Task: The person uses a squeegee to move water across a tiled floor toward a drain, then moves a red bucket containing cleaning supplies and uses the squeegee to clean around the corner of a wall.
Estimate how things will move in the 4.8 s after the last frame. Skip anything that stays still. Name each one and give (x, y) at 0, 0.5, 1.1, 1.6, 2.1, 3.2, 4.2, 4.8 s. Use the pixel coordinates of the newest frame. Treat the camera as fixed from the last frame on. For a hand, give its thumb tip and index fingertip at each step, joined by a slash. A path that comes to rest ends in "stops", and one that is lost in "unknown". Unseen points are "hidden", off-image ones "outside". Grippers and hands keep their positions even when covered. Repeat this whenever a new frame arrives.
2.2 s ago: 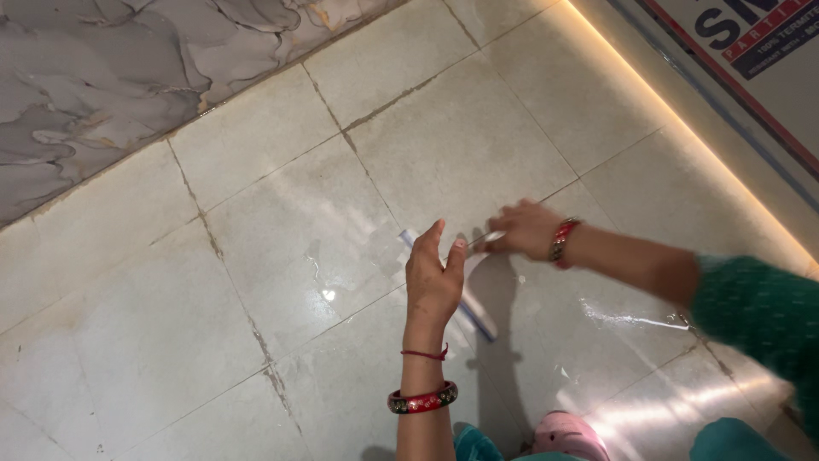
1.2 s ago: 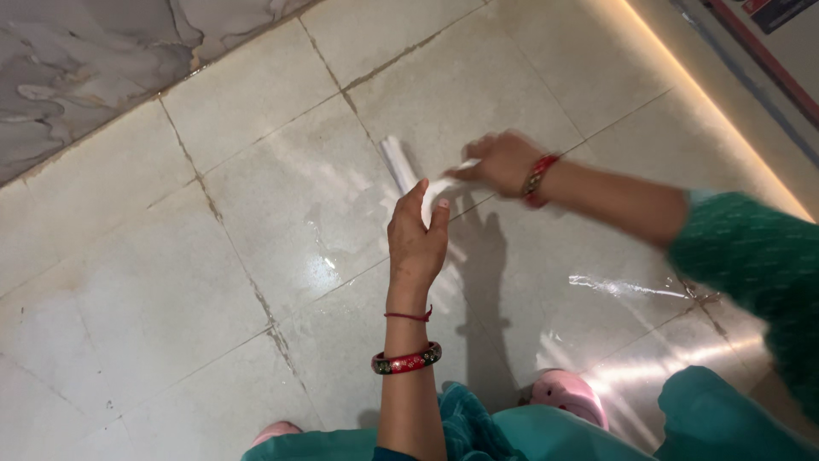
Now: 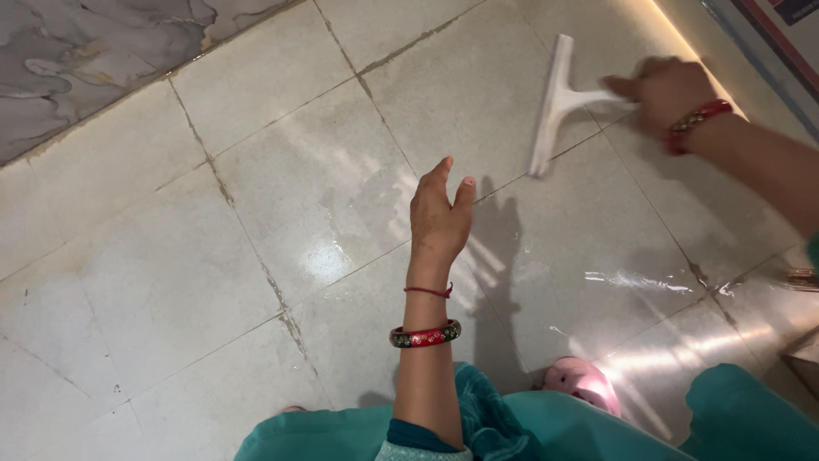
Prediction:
white and blue squeegee: (566, 101) (396, 179) (618, 136) (496, 68) (597, 194) (604, 104) (651, 44) (638, 237)
left hand: (468, 180)/(447, 161) (457, 182)/(434, 165) (475, 176)/(450, 157) (454, 164)/(427, 149) (447, 171)/(423, 156) (462, 181)/(438, 166) (471, 182)/(448, 170) (477, 177)/(455, 159)
right hand: (629, 110)/(607, 87) (456, 193)/(424, 167) (702, 149)/(659, 130) (560, 95)/(566, 109) (628, 254)/(620, 215) (621, 141)/(629, 134) (648, 79)/(661, 87) (651, 283)/(659, 280)

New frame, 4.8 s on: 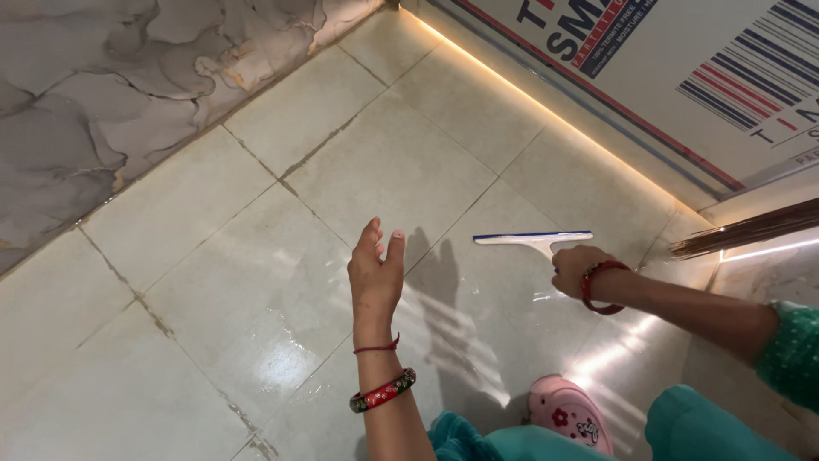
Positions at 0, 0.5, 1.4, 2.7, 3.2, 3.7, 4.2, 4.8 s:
white and blue squeegee: (540, 243) (531, 131) (515, 204) (474, 201) (468, 76) (311, 105) (217, 241) (459, 149)
left hand: (398, 234)/(375, 221) (396, 235)/(373, 227) (389, 234)/(367, 225) (379, 226)/(355, 219) (375, 232)/(351, 226) (344, 217)/(318, 212) (230, 266)/(225, 260) (299, 234)/(293, 232)
right hand: (561, 279)/(566, 274) (543, 165)/(552, 168) (535, 240)/(542, 234) (501, 232)/(516, 233) (478, 104)/(490, 103) (361, 105)/(369, 111) (258, 232)/(246, 218) (504, 140)/(503, 132)

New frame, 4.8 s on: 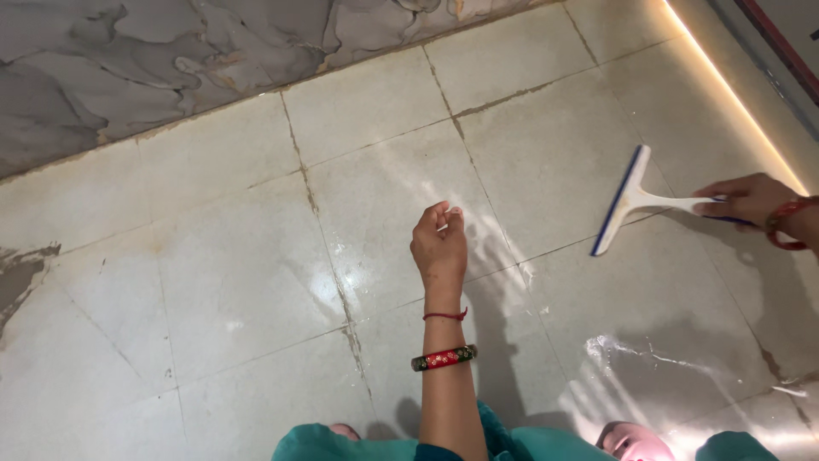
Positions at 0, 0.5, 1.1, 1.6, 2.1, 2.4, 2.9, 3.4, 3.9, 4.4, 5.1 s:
white and blue squeegee: (636, 199) (365, 212) (384, 262) (516, 223) (227, 306) (353, 299) (617, 243) (421, 233) (552, 220) (608, 171) (596, 256)
left hand: (456, 211)/(448, 207) (411, 261)/(398, 249) (354, 290)/(342, 279) (420, 267)/(406, 253) (214, 364)/(203, 355) (282, 313)/(272, 303) (383, 284)/(371, 272) (392, 292)/(382, 281) (443, 265)/(428, 251) (474, 244)/(461, 230) (536, 215)/(532, 207)
right hand: (699, 211)/(700, 201) (424, 227)/(400, 200) (442, 267)/(413, 253) (582, 241)/(556, 219) (277, 309)/(250, 305) (425, 292)/(384, 292) (702, 260)/(666, 241) (478, 240)/(449, 231) (631, 236)/(587, 223) (674, 205)/(648, 180) (661, 292)/(658, 295)

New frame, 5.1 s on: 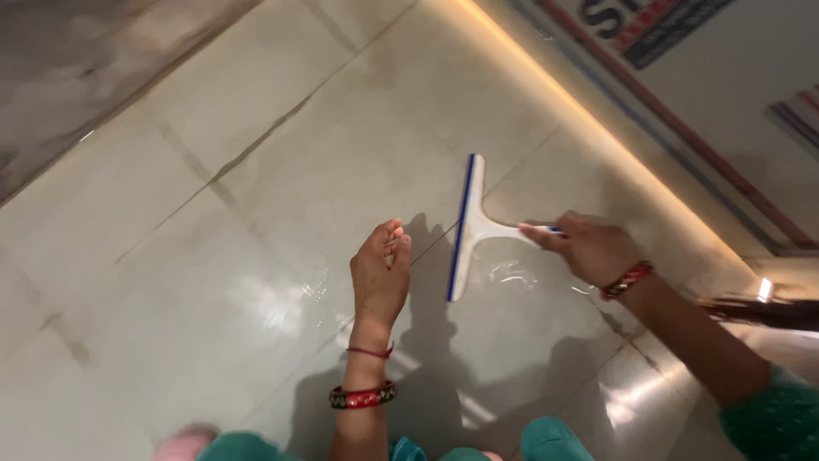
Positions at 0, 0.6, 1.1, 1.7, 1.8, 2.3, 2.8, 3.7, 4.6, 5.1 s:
white and blue squeegee: (481, 227) (543, 263) (577, 260) (668, 439) outside outside outside outside outside outside
left hand: (403, 237)/(396, 222) (459, 241)/(458, 232) (486, 273)/(486, 265) (639, 424)/(639, 408) outside/(666, 449) outside outside outside outside outside
right hand: (548, 241)/(548, 242) (603, 319)/(588, 286) (612, 321)/(619, 301) outside outside outside outside outside outside outside

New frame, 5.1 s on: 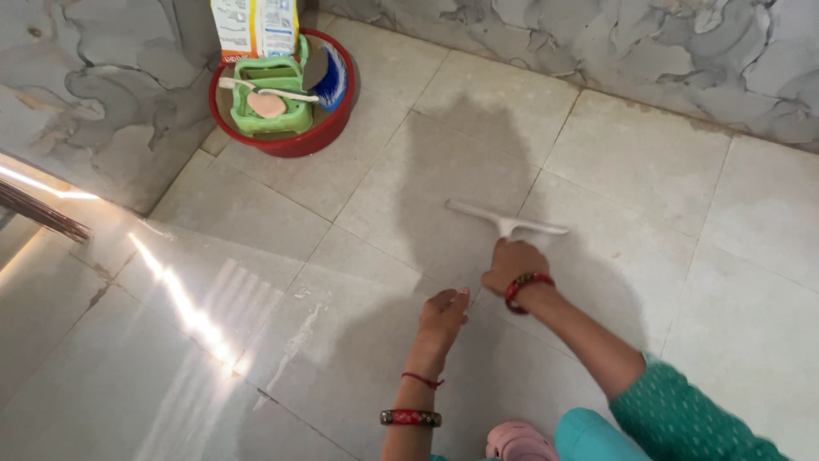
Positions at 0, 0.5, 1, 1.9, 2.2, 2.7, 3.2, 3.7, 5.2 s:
white and blue squeegee: (505, 224) (508, 156) (502, 157) (334, 252) (363, 320) (111, 376) (311, 434) (150, 421) (124, 357)
left hand: (467, 289)/(459, 293) (487, 217)/(493, 223) (486, 179)/(477, 198) (301, 276)/(293, 299) (333, 334)/(311, 361) (87, 380)/(56, 385) (267, 434)/(243, 446) (75, 443)/outside (78, 366)/(50, 360)
right hand: (495, 277)/(506, 262) (487, 242)/(508, 213) (551, 240)/(564, 226) (385, 259)/(377, 243) (372, 259)/(369, 247) (355, 271)/(356, 263) (333, 278)/(330, 262) (330, 296)/(323, 278) (334, 299)/(329, 280)

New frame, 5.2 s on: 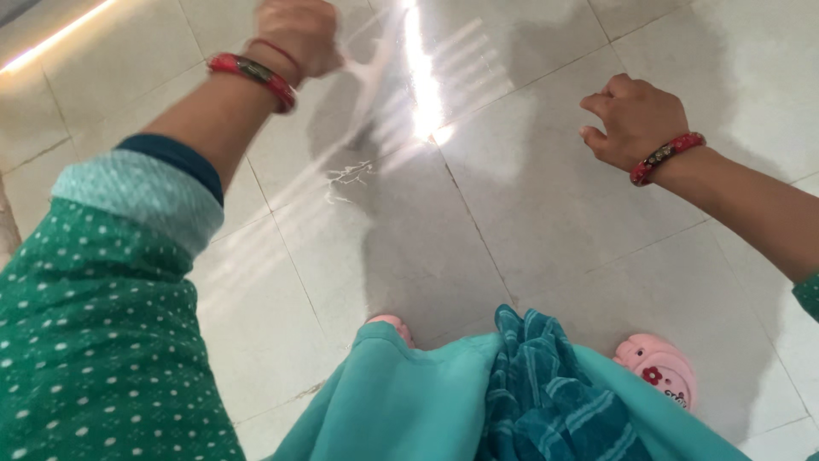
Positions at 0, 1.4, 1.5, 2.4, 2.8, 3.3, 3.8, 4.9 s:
white and blue squeegee: (370, 74) (456, 100) (498, 168) (338, 24) (455, 195) (340, 40) outside (339, 3)
left hand: (339, 59)/(321, 39) (423, 83)/(386, 78) (456, 150)/(423, 151) (308, 6)/(304, 2) (445, 173)/(443, 165) (329, 90)/(328, 82) (426, 59)/(431, 55) (364, 35)/(364, 30)
right hand: (586, 132)/(588, 110) (590, 139)/(592, 117) (590, 137)/(592, 115) (590, 146)/(593, 125) (588, 140)/(590, 118) (590, 140)/(593, 118) (558, 131)/(560, 126) (579, 130)/(580, 115)

